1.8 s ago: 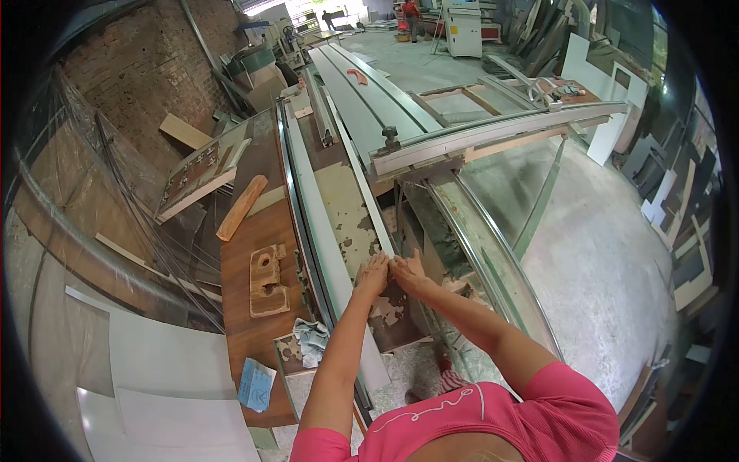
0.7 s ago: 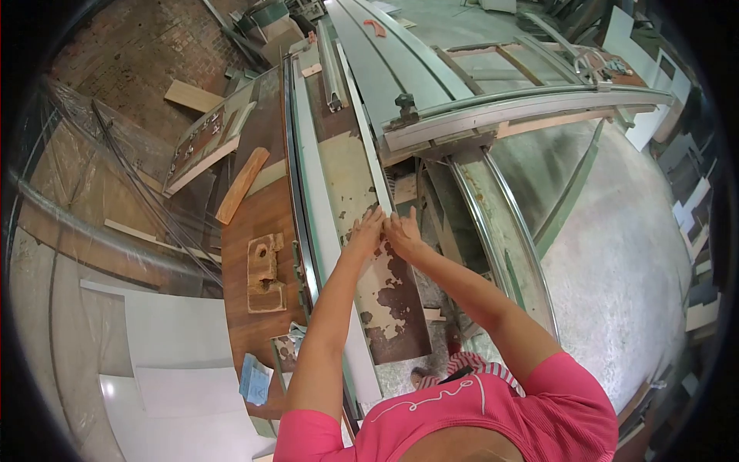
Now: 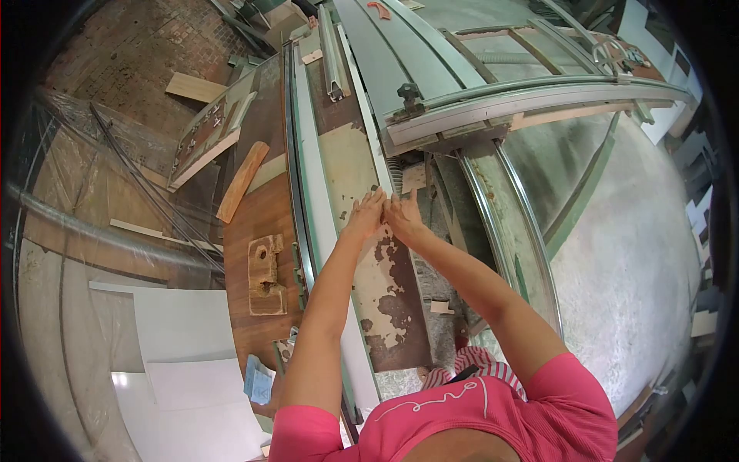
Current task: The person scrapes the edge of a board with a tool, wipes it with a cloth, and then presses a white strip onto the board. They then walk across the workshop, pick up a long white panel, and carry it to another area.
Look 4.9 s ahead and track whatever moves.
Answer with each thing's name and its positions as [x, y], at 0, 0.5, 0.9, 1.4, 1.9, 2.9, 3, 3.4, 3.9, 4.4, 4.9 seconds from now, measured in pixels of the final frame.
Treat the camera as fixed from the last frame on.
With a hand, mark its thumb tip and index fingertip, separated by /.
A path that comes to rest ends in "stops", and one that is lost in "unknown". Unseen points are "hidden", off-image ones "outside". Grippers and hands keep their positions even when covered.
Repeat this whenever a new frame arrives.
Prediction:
long narrow white strip: [365, 109] [362, 103] [352, 108] [349, 91] [350, 82] [348, 73] [347, 72] [346, 71] stops
left hand: [381, 218]/[384, 193] [381, 215]/[382, 191] [375, 212]/[380, 190] [371, 185]/[374, 165] [366, 168]/[372, 149] unknown
right hand: [393, 214]/[391, 202] [391, 214]/[386, 198] [386, 218]/[382, 195] [381, 189]/[376, 165] [380, 177]/[374, 148] [373, 151]/[374, 144] [370, 148]/[373, 139] [368, 140]/[368, 121] [365, 133]/[366, 119] [360, 126]/[364, 116] [361, 124]/[366, 115]

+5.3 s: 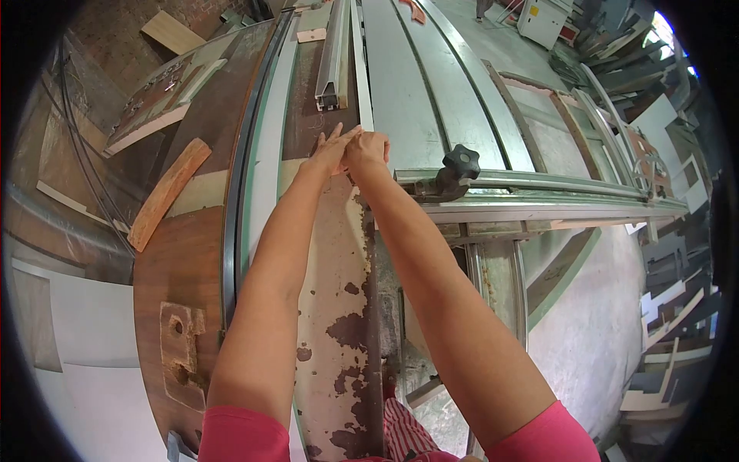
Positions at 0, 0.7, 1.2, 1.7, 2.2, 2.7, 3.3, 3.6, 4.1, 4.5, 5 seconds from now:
long narrow white strip: [360, 66] [365, 102] [363, 100] [364, 97] [364, 97] [363, 93] [362, 84] [360, 76] [358, 60] [354, 75] [345, 276]
left hand: [346, 163]/[358, 128] [350, 149]/[355, 127] [348, 138]/[351, 128] [342, 129]/[352, 131] [351, 135]/[358, 135] [352, 134]/[355, 131] [367, 154]/[359, 135] [367, 152]/[359, 133] [368, 154]/[353, 121] [356, 146]/[344, 130] [350, 394]/[349, 393]
right hand: [351, 166]/[363, 151] [360, 169]/[364, 157] [353, 165]/[364, 153] [362, 165]/[366, 154] [361, 157]/[365, 150] [361, 158]/[366, 151] [362, 147]/[365, 137] [355, 138]/[359, 129] [356, 114]/[363, 109] [339, 150]/[340, 162] outside

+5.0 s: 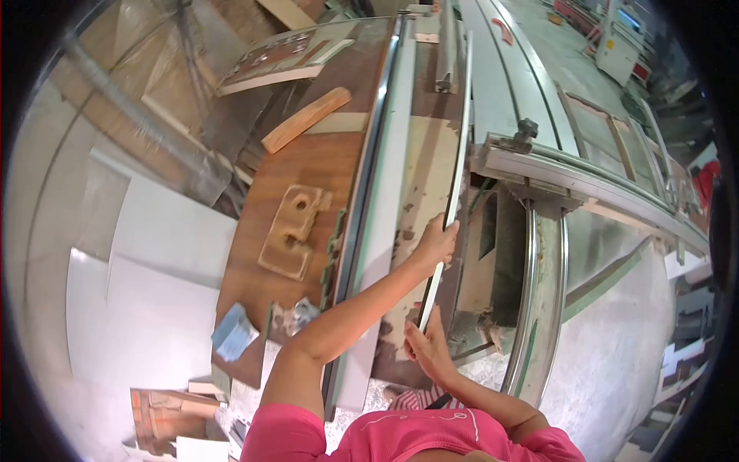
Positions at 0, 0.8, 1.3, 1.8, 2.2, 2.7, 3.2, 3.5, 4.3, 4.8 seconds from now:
long narrow white strip: [460, 167] [355, 228] [329, 218] [334, 226] stops
long narrow dark grey strip: [375, 173] [375, 173] [375, 173] [348, 285] [352, 319] [349, 336] [360, 386] [377, 401] [435, 323] [447, 318]
left hand: [459, 223]/[456, 227] [338, 324]/[330, 309] [310, 332]/[299, 319] [342, 377]/[330, 368] [343, 422]/[351, 412] outside outside outside [373, 460]/[369, 449] [385, 456]/[382, 447]
right hand: [409, 324]/[415, 311] [335, 432]/[338, 412] [357, 415]/[355, 404] [359, 421]/[356, 413] [368, 405]/[355, 391] [336, 420]/[334, 417] [340, 458]/[339, 450] [353, 456]/[349, 449] [405, 393]/[399, 393] [405, 397]/[405, 389]

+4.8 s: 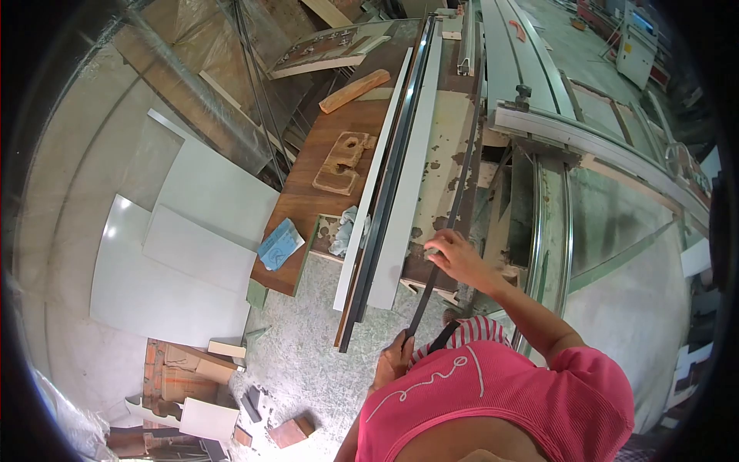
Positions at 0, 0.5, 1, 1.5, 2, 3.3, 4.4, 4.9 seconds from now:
long narrow dark grey strip: [462, 179] [470, 166] [480, 146] [482, 147] [488, 131] [494, 133] [486, 104] [482, 103]
left hand: [412, 339]/[409, 333] [431, 302]/[426, 300] [451, 284]/[442, 288] [452, 296]/[447, 269] [459, 274]/[457, 245] [474, 235]/[470, 212] [469, 185]/[467, 166] [470, 174]/[469, 156]
right hand: [433, 257]/[433, 245] [444, 275]/[435, 273] [456, 275]/[448, 264] [464, 257]/[457, 246] [473, 235]/[465, 225] [479, 203]/[472, 194] [475, 162]/[469, 151] [467, 145]/[461, 138]

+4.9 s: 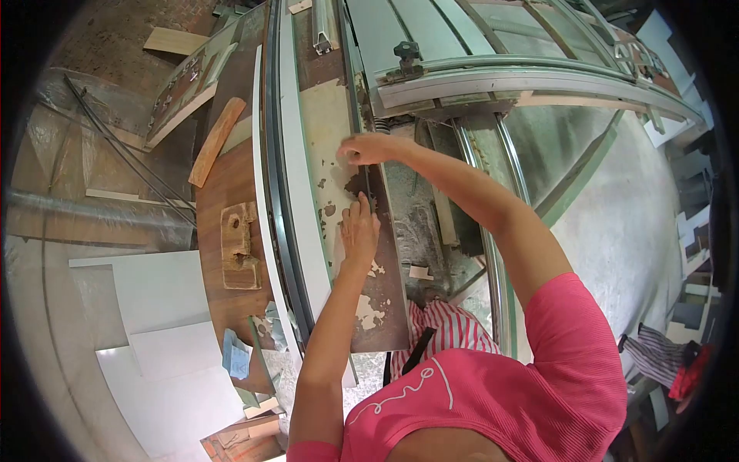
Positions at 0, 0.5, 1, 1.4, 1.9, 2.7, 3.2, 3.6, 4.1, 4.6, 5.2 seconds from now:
long narrow dark grey strip: [352, 102] [353, 84] [356, 74] [353, 66] [345, 57] [345, 44] [344, 37] [344, 33] [338, 21] stops
left hand: [372, 216]/[361, 193] [381, 194]/[369, 172] [389, 175]/[376, 156] [389, 171]/[377, 160] [376, 147]/[364, 131] [376, 123]/[362, 115] [374, 110]/[362, 104] [373, 103]/[360, 94] [370, 89]/[357, 83] [367, 87]/[355, 79] [352, 72]/[345, 71]
right hand: [355, 171]/[344, 164] [362, 136]/[364, 114] [367, 127]/[369, 98] [359, 126]/[362, 96] [352, 100]/[357, 81] [351, 84]/[356, 63] [347, 63]/[352, 60] [344, 54]/[351, 56] [344, 39]/[350, 50] [345, 41]/[349, 41] [345, 43]/[346, 43]

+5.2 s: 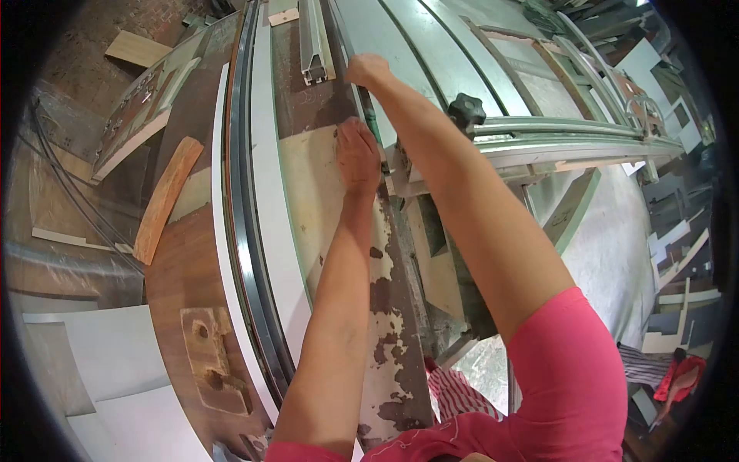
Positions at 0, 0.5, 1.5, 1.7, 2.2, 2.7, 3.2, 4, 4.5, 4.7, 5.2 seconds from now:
long narrow dark grey strip: [344, 40] [367, 83] [407, 419] [408, 452] outside outside outside [425, 442] [408, 437] [405, 436] [408, 406]
left hand: [371, 126]/[358, 122] [406, 189]/[402, 185] outside outside outside outside outside outside outside outside outside
right hand: [353, 75]/[353, 74] [365, 125]/[382, 130] outside outside outside outside outside outside outside outside [420, 460]/[409, 460]

